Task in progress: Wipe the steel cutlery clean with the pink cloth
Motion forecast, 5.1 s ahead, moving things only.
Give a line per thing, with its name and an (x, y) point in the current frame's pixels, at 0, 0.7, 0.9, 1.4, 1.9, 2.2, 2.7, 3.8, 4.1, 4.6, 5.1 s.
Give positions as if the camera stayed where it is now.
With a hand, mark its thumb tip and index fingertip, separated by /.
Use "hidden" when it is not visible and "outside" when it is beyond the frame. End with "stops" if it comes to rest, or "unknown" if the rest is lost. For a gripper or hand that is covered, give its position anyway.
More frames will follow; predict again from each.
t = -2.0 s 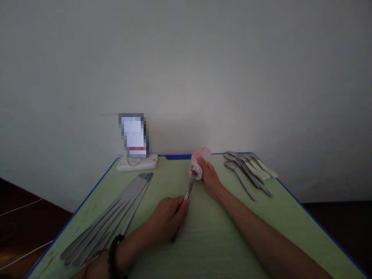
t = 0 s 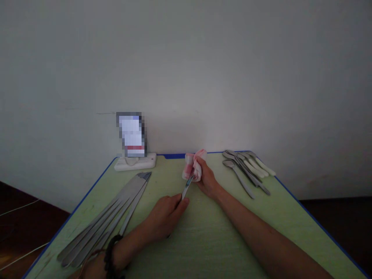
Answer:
steel table knife: (185, 191) (187, 196) (185, 195) (187, 196) (187, 198) (184, 197) (186, 197) (187, 199) (185, 199) (183, 199) (187, 199)
left hand: (188, 197)/(182, 212) (188, 206)/(180, 219) (188, 203)/(181, 217) (187, 207)/(179, 218) (187, 208)/(178, 219) (186, 206)/(178, 218) (187, 206)/(179, 219) (188, 207)/(179, 221) (187, 205)/(179, 220) (186, 203)/(178, 219) (187, 205)/(180, 224)
right hand: (196, 156)/(190, 161) (200, 155)/(194, 163) (196, 157)/(188, 170) (201, 156)/(193, 160) (204, 153)/(196, 159) (198, 156)/(190, 169) (199, 156)/(190, 166) (205, 153)/(195, 161) unknown

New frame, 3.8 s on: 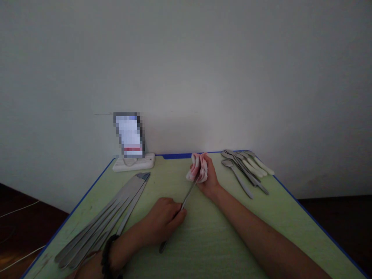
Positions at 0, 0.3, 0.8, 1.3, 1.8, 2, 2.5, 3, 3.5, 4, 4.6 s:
steel table knife: (185, 199) (183, 199) (181, 199) (184, 200) (181, 191) (180, 192) (183, 199) (180, 194) (189, 198) (181, 183) (185, 182)
pink and white cloth: (198, 167) (194, 169) (187, 172) (195, 166) (189, 165) (184, 166) (195, 162) (183, 170) (195, 162) (183, 169) (186, 167)
left hand: (186, 208)/(177, 221) (185, 205)/(177, 220) (184, 203)/(176, 220) (184, 205)/(178, 224) (182, 195)/(178, 215) (183, 197)/(178, 216) (185, 206)/(176, 226) (183, 201)/(177, 220) (189, 222)/(179, 231) (184, 195)/(183, 207) (187, 199)/(185, 213)

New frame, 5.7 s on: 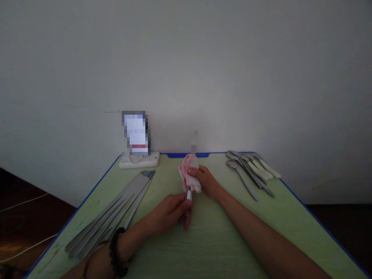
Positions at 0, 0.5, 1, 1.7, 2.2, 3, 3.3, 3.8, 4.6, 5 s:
steel table knife: (190, 177) (195, 169) (196, 166) (197, 164) (195, 161) (196, 158) (197, 161) (197, 165) (193, 181) (189, 187)
left hand: (193, 200)/(189, 213) (193, 200)/(194, 210) (191, 198)/(192, 207) (188, 196)/(191, 205) (188, 193)/(189, 207) (187, 194)/(184, 210) (189, 192)/(184, 209) (191, 193)/(182, 212) (192, 199)/(188, 215) (190, 194)/(186, 209)

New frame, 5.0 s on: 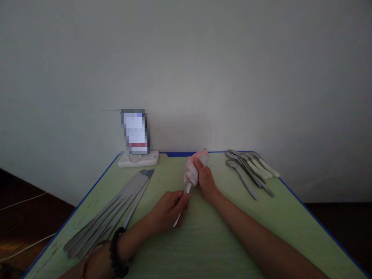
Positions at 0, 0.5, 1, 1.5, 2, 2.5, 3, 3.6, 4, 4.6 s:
steel table knife: (189, 186) (186, 186) (190, 190) (187, 191) (186, 193) (185, 193) (186, 192) (179, 191) (185, 194) (184, 184)
pink and white cloth: (195, 166) (193, 166) (199, 165) (195, 166) (193, 169) (192, 170) (193, 168) (186, 175) (196, 166) (195, 160)
left hand: (190, 194)/(186, 208) (189, 193)/(185, 208) (191, 198)/(184, 216) (188, 193)/(187, 211) (187, 193)/(185, 215) (185, 194)/(184, 215) (187, 191)/(183, 214) (183, 186)/(180, 207) (188, 194)/(180, 216) (182, 183)/(188, 203)
right hand: (194, 158)/(190, 168) (192, 159)/(190, 173) (199, 155)/(193, 166) (195, 157)/(189, 170) (191, 162)/(187, 177) (190, 163)/(186, 177) (192, 161)/(187, 174) (183, 168)/(184, 181) (194, 157)/(191, 168) (197, 155)/(194, 162)

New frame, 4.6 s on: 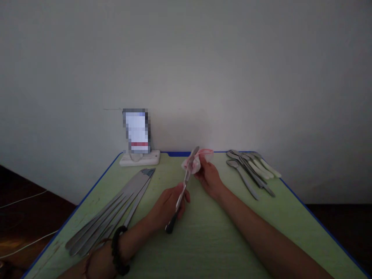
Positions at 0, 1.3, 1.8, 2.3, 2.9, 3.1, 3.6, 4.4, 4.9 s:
steel table knife: (185, 184) (183, 173) (185, 173) (187, 176) (187, 176) (184, 173) stops
pink and white cloth: (196, 160) (188, 166) (189, 166) (193, 162) (196, 159) (195, 159) (196, 163) (197, 166) (197, 166)
left hand: (184, 182)/(189, 202) (186, 180)/(182, 191) (186, 183)/(183, 194) (187, 185)/(183, 197) (187, 185)/(183, 197) (184, 181)/(180, 194) (184, 180)/(180, 194) (186, 184)/(183, 193) (182, 178)/(187, 187)
right hand: (199, 155)/(195, 161) (189, 170)/(188, 169) (189, 168)/(187, 169) (195, 161)/(192, 163) (200, 155)/(195, 156) (203, 155)/(200, 158) (203, 160)/(203, 160) (204, 160)/(199, 161) (204, 160)/(199, 161)

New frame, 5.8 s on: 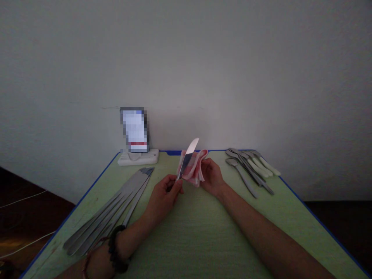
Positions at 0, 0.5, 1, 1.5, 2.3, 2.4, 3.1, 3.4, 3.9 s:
left hand: (183, 179)/(182, 185) (185, 181)/(187, 190) (185, 182)/(187, 189) (185, 183)/(188, 189) (185, 183)/(188, 190) (185, 182)/(188, 190) (184, 181)/(189, 189) (184, 182)/(189, 188) (182, 180)/(184, 191)
right hand: (201, 161)/(198, 162) (195, 163)/(192, 166) (192, 162)/(190, 162) (192, 162)/(191, 162) (192, 162)/(190, 162) (192, 162)/(190, 162) (193, 162)/(192, 163) stops

